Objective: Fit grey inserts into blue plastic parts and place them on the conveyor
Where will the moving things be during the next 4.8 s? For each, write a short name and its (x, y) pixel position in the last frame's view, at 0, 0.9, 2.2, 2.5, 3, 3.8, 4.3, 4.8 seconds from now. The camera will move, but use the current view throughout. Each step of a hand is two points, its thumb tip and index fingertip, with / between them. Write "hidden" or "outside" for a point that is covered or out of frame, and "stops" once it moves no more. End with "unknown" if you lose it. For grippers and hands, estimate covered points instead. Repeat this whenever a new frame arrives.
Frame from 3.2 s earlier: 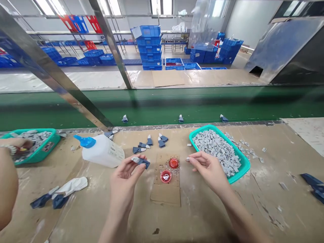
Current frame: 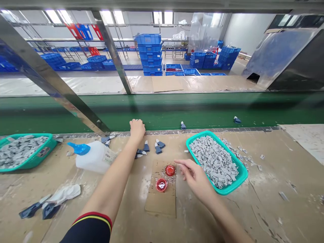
blue plastic part with grey tip: hidden (134, 180) (157, 145) (141, 120) (114, 125) stops
blue plastic part with grey tip: (183, 126) (183, 126) (183, 126) (183, 126) (149, 123) (133, 185) (158, 180) (166, 180)
small grey insert: hidden hidden hidden hidden (186, 165) (171, 170) (170, 176) (172, 180)
right hand: (181, 166)/(175, 163) (170, 172)/(172, 175) (198, 150)/(193, 149) (197, 149)/(194, 152) (189, 163)/(187, 165) (171, 170)/(174, 173) (171, 173)/(173, 176) (169, 179)/(175, 178)

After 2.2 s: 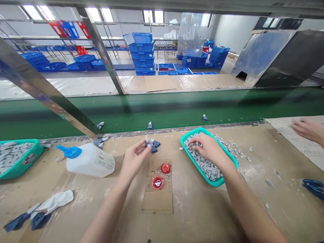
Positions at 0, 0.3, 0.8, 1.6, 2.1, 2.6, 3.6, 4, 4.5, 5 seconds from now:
blue plastic part with grey tip: (149, 142) (134, 120) (105, 126) (105, 126) (105, 126) (105, 126) (105, 126) hidden hidden hidden
blue plastic part with grey tip: (150, 126) (150, 126) (142, 123) (128, 185) (152, 178) (161, 177) (156, 117) (144, 123) stops
blue plastic part with grey tip: (205, 117) (205, 117) (205, 117) (205, 117) (205, 117) (205, 117) (205, 117) (163, 118) (140, 163) (138, 184)
small grey insert: hidden hidden (180, 161) (167, 168) (165, 173) (167, 177) hidden hidden hidden hidden
small grey insert: hidden hidden hidden hidden hidden hidden hidden (180, 155) (165, 167) (166, 168)
left hand: (150, 147)/(149, 139) (135, 127)/(133, 121) (144, 126)/(143, 122) (134, 187)/(128, 179) (156, 180)/(151, 172) (163, 181)/(161, 175) (154, 121)/(155, 113) (164, 123)/(162, 119) (150, 165)/(154, 154) (148, 185)/(141, 178)
right hand: (192, 146)/(187, 145) (191, 146)/(188, 149) (183, 159)/(181, 161) (167, 167)/(169, 170) (166, 170)/(168, 173) (164, 175)/(170, 175) (197, 144)/(194, 147) (184, 153)/(179, 154) (166, 166)/(168, 168) (166, 167)/(169, 171)

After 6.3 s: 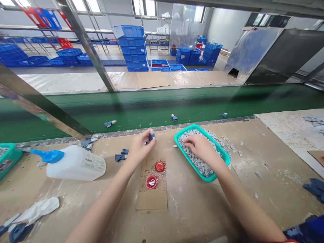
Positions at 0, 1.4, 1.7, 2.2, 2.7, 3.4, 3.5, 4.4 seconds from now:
blue plastic part with grey tip: (151, 136) (105, 126) stops
blue plastic part with grey tip: (174, 117) (115, 179) (118, 189) (142, 180) (151, 180) (154, 132) (148, 124) (131, 127)
small grey insert: hidden (162, 167) (160, 168) (160, 169) (159, 178) hidden hidden hidden
left hand: (155, 140)/(154, 130) (121, 183)/(118, 173) (124, 192)/(116, 185) (148, 183)/(141, 178) (157, 183)/(151, 176) (158, 137)/(155, 126) (149, 129)/(147, 119) (148, 147)/(150, 147)
right hand: (185, 145)/(183, 146) (162, 164)/(165, 168) (160, 166)/(163, 168) (161, 167)/(162, 171) (159, 175)/(163, 180) (189, 143)/(187, 145) (190, 143)/(188, 147) (163, 164)/(164, 166)

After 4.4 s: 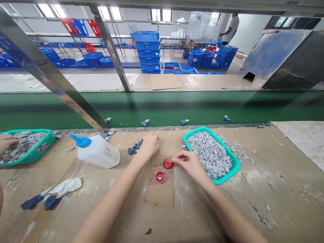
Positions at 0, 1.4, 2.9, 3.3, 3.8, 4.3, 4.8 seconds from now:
blue plastic part with grey tip: hidden (158, 168) (155, 121) stops
blue plastic part with grey tip: (184, 122) (184, 122) (151, 119) (141, 153) (138, 177) (151, 173) (158, 173)
small grey insert: (172, 161) (165, 168) hidden hidden hidden hidden hidden
small grey insert: hidden hidden hidden (168, 161) (169, 164) (168, 164) (164, 173)
left hand: (158, 143)/(160, 143) (159, 171)/(152, 166) (155, 118)/(154, 117) (146, 154)/(143, 148) (141, 180)/(134, 172) (154, 176)/(148, 168) (161, 176)/(156, 170)
right hand: (173, 159)/(173, 161) (165, 168)/(169, 169) (194, 144)/(188, 142) (169, 159)/(170, 161) (169, 163)/(172, 166) (168, 163)/(171, 166) (162, 172)/(169, 173)

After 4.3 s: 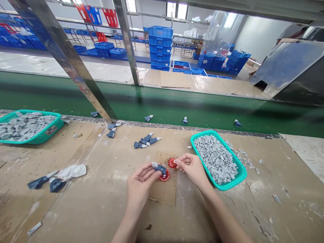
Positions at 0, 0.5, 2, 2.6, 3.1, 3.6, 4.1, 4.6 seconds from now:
blue plastic part with grey tip: (159, 168) (167, 169) (150, 114) stops
blue plastic part with grey tip: (185, 120) (185, 120) (168, 115) (135, 168) (134, 174) (141, 170) (160, 169) (174, 171)
small grey insert: (175, 161) (171, 170) hidden hidden hidden hidden hidden hidden
small grey insert: hidden hidden hidden (188, 152) (175, 161) (174, 161) (176, 164) (174, 172)
left hand: (161, 172)/(155, 163) (168, 173)/(163, 166) (167, 119)/(169, 115) (136, 171)/(133, 161) (140, 176)/(134, 169) (146, 174)/(141, 168) (162, 171)/(159, 166) (172, 174)/(170, 166)
right hand: (175, 160)/(178, 164) (171, 168)/(176, 171) (203, 145)/(197, 142) (191, 154)/(188, 152) (176, 159)/(177, 162) (175, 160)/(177, 164) (177, 161)/(178, 166) (174, 168)/(179, 171)

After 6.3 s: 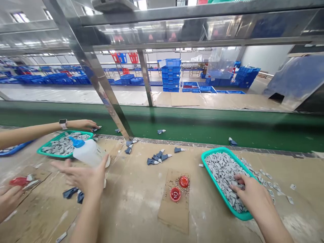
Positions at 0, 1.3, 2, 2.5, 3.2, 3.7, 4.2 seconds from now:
white glue bottle with blue nozzle: (90, 153) (166, 148) (158, 150) (116, 155) stops
blue plastic part with grey tip: (232, 142) (232, 142) (232, 142) (232, 142) (232, 142) (188, 138) (185, 141)
small grey insert: hidden (224, 182) (196, 178) (188, 179) (189, 178) (195, 173) (196, 175)
left hand: (108, 156)/(76, 155) (160, 157)/(176, 155) (153, 159)/(166, 153) (124, 167)/(115, 155) (173, 138)/(172, 135) (189, 134)/(187, 131) (181, 141)/(182, 135)
right hand: (234, 183)/(235, 179) (227, 184)/(222, 180) (198, 179)/(198, 182) (189, 177)/(190, 181) (190, 177)/(191, 181) (197, 174)/(196, 177) (199, 176)/(198, 179)

